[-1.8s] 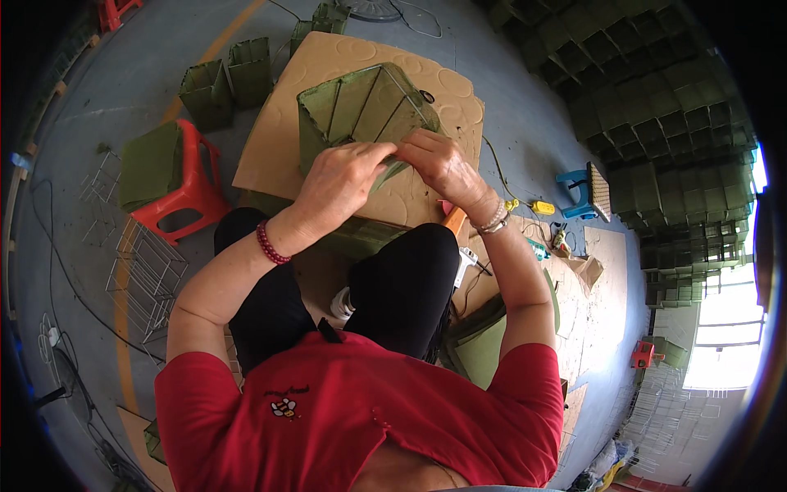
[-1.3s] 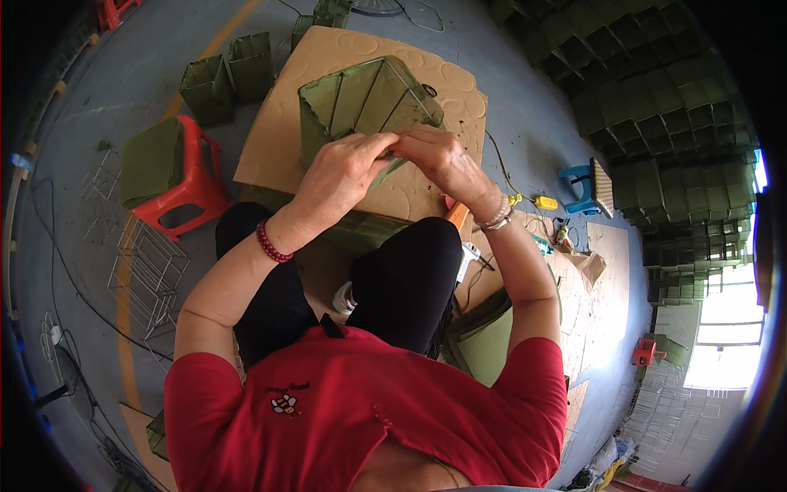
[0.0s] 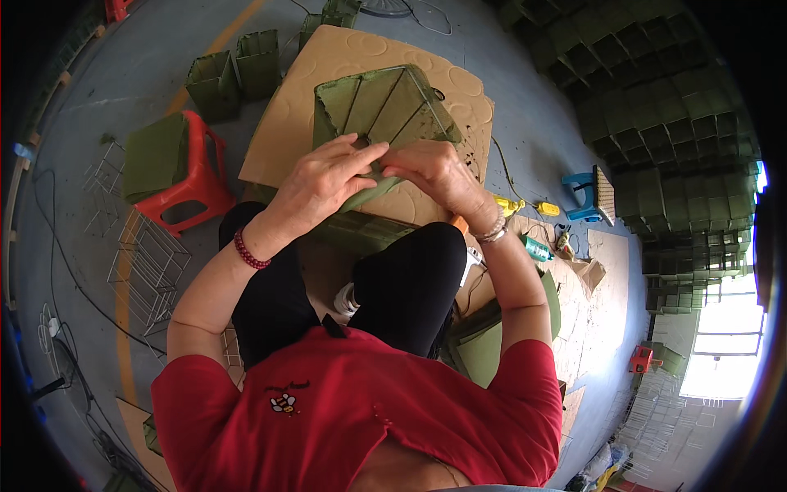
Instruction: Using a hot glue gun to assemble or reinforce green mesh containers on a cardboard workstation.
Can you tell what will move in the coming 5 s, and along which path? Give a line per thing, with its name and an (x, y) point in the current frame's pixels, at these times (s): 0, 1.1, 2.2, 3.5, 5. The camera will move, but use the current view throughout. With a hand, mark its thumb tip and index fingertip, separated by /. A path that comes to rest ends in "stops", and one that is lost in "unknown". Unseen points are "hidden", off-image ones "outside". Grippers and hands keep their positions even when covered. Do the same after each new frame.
green fabric-covered wire basket: (379, 121) (391, 130) (394, 127) (383, 96) (353, 97)
left hand: (370, 179)/(387, 141) (373, 157)/(394, 127) (372, 157)/(390, 134) (338, 94)/(352, 86) (289, 15)/(290, 11)
right hand: (392, 174)/(390, 161) (394, 82)/(390, 68) (389, 73)/(389, 68) (437, 87)/(443, 93) (433, 315)/(434, 320)

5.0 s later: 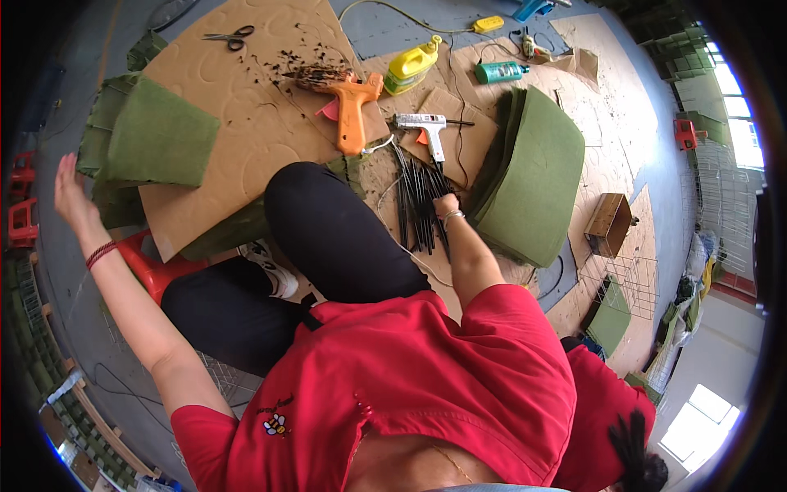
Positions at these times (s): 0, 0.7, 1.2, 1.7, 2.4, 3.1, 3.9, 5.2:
green fabric-covered wire basket: (162, 135) (162, 135) (162, 135) (162, 135) (162, 135) (162, 135) (162, 135) (160, 113)
orange hot glue gun: (347, 93) (329, 100) (333, 95) (333, 94) (337, 94) (335, 94) (340, 93) (378, 42)
black glue stick: (440, 191) (419, 130) (435, 115) (432, 112) (435, 113) (434, 122) (422, 114) (477, 109)
left hand: (69, 162)/(70, 154) (339, 119)/(306, 125) (353, 123)/(328, 123) (353, 126)/(328, 118) (354, 125)/(329, 119) (350, 128)/(328, 118) (356, 117)/(332, 111) (95, 148)/(95, 151)
right hand: (430, 201)/(436, 205) (415, 127)/(413, 121) (399, 103)/(402, 100) (396, 103)/(399, 103) (402, 100)/(405, 103) (380, 100)/(383, 95) (371, 105)/(363, 117) (371, 84)/(345, 59)

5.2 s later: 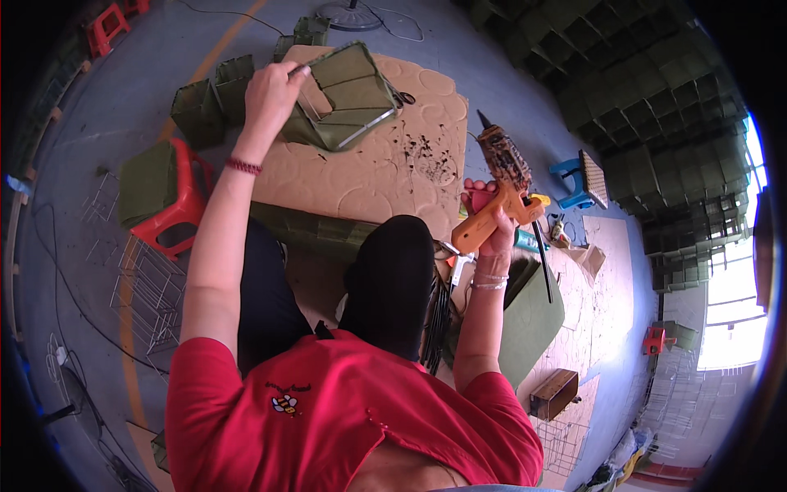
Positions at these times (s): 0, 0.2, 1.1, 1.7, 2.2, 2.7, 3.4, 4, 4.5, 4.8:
green fabric-covered wire basket: (341, 98) (337, 129) (297, 149) (296, 147) (296, 144) (297, 147) (299, 148) stops
orange hot glue gun: (505, 184) (467, 188) (349, 251) (342, 256) (335, 258) (334, 254) (330, 256) (331, 255) (331, 250) (328, 245)
black glue stick: (542, 256) (548, 252) (448, 272) (442, 294) (435, 324) (436, 321) (432, 326) (432, 317) (431, 311) (432, 304)
left hand: (306, 66)/(296, 66) (311, 93)/(300, 86) (253, 119)/(251, 109) (250, 115)/(246, 107) (250, 114)/(246, 107) (251, 116)/(248, 107) (253, 121)/(253, 108) (255, 124)/(257, 110) (264, 118)/(262, 106) (261, 121)/(262, 108)
right hand: (499, 208)/(491, 183) (461, 219)/(447, 192) (335, 270)/(328, 258) (325, 279)/(320, 268) (320, 284)/(320, 266) (319, 280)/(322, 267) (314, 282)/(317, 268) stops

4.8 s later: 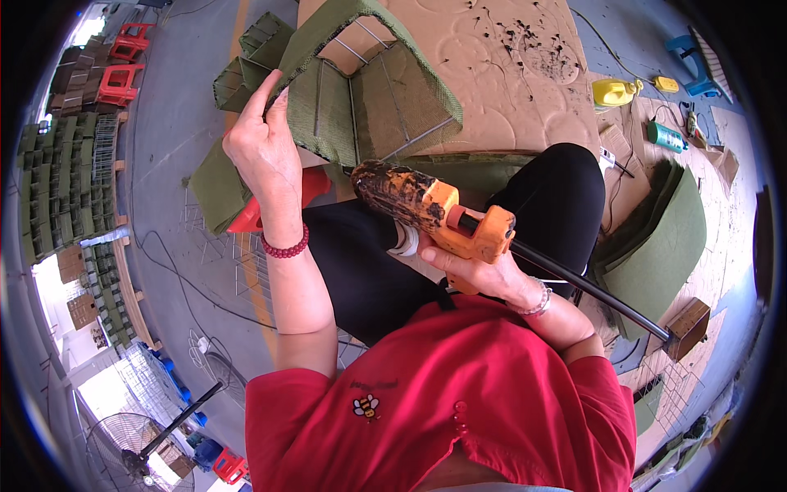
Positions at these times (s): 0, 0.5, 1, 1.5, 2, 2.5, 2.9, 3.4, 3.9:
green fabric-covered wire basket: (365, 89) (364, 88) (364, 88) (365, 90) (373, 86) (369, 80) (368, 74) stops
orange hot glue gun: (435, 210) (437, 210) (449, 216) (462, 218) (478, 214) (491, 208) (491, 210) (496, 204) (513, 196)
black glue stick: (578, 282) (580, 283) (585, 295) (590, 306) (599, 307) (606, 311) (607, 308) (610, 306) (617, 309)
right hand: (422, 257)/(425, 242) (423, 257)/(425, 238) (432, 264)/(436, 249) (446, 260)/(448, 245) (456, 256)/(458, 240) (468, 248)/(469, 232) (469, 245)/(472, 233) (475, 239)/(478, 219) (489, 231)/(492, 208)

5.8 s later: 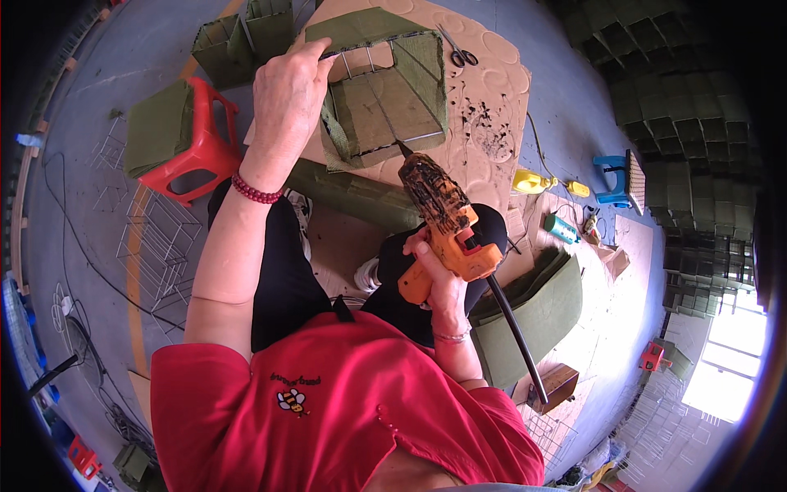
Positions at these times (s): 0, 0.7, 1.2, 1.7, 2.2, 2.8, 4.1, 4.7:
green fabric-covered wire basket: (380, 86) (387, 90) (388, 94) (387, 90) (387, 89) (390, 90) (395, 89) (401, 89)
orange hot glue gun: (446, 224) (476, 204) (477, 207) (466, 214) (460, 215) (473, 218) (488, 214) (495, 212)
black glue stick: (514, 330) (587, 291) (597, 278) (572, 296) (563, 300) (565, 309) (568, 315) (573, 319)
left hand: (330, 55)/(328, 40) (343, 66)/(342, 47) (349, 65)/(348, 45) (345, 62)/(344, 43) (347, 63)/(345, 45) (349, 64)/(345, 47) (357, 65)/(355, 48) (369, 65)/(363, 49)
right hand: (416, 246)/(424, 227) (454, 230)/(459, 213) (457, 236)/(461, 217) (445, 243)/(449, 224) (439, 243)/(443, 225) (452, 240)/(459, 220) (465, 234)/(470, 220) (474, 230)/(479, 218)

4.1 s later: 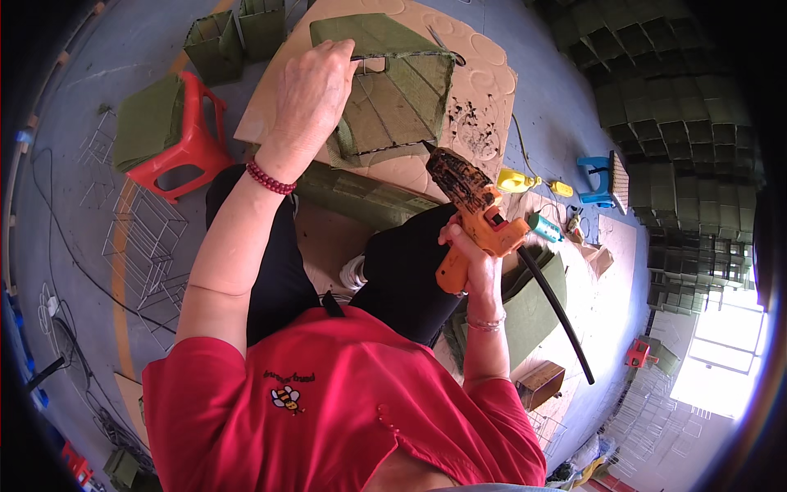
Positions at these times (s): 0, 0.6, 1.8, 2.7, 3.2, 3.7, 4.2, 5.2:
green fabric-covered wire basket: (386, 86) (392, 87) (386, 91) (381, 83) (375, 85) (372, 82) (367, 87) (364, 90)
orange hot glue gun: (475, 209) (482, 207) (490, 200) (505, 180) (502, 178) (507, 166) (501, 168) (499, 175)
black glue stick: (555, 306) (560, 310) (562, 314) (583, 298) (581, 300) (585, 301) (574, 309) (572, 318)
left hand: (350, 62)/(349, 46) (362, 62)/(356, 47) (371, 59)/(363, 66) (387, 40)/(377, 51) (383, 41)/(374, 52) (385, 26)/(374, 41) (380, 27)/(372, 40) (375, 29)/(365, 41)
right hand: (452, 228)/(456, 215) (461, 225)/(465, 213) (466, 214)/(470, 207) (480, 197)/(484, 187) (477, 192)/(485, 182) (478, 180)/(485, 172) (473, 178)/(481, 170) (470, 189)/(479, 182)

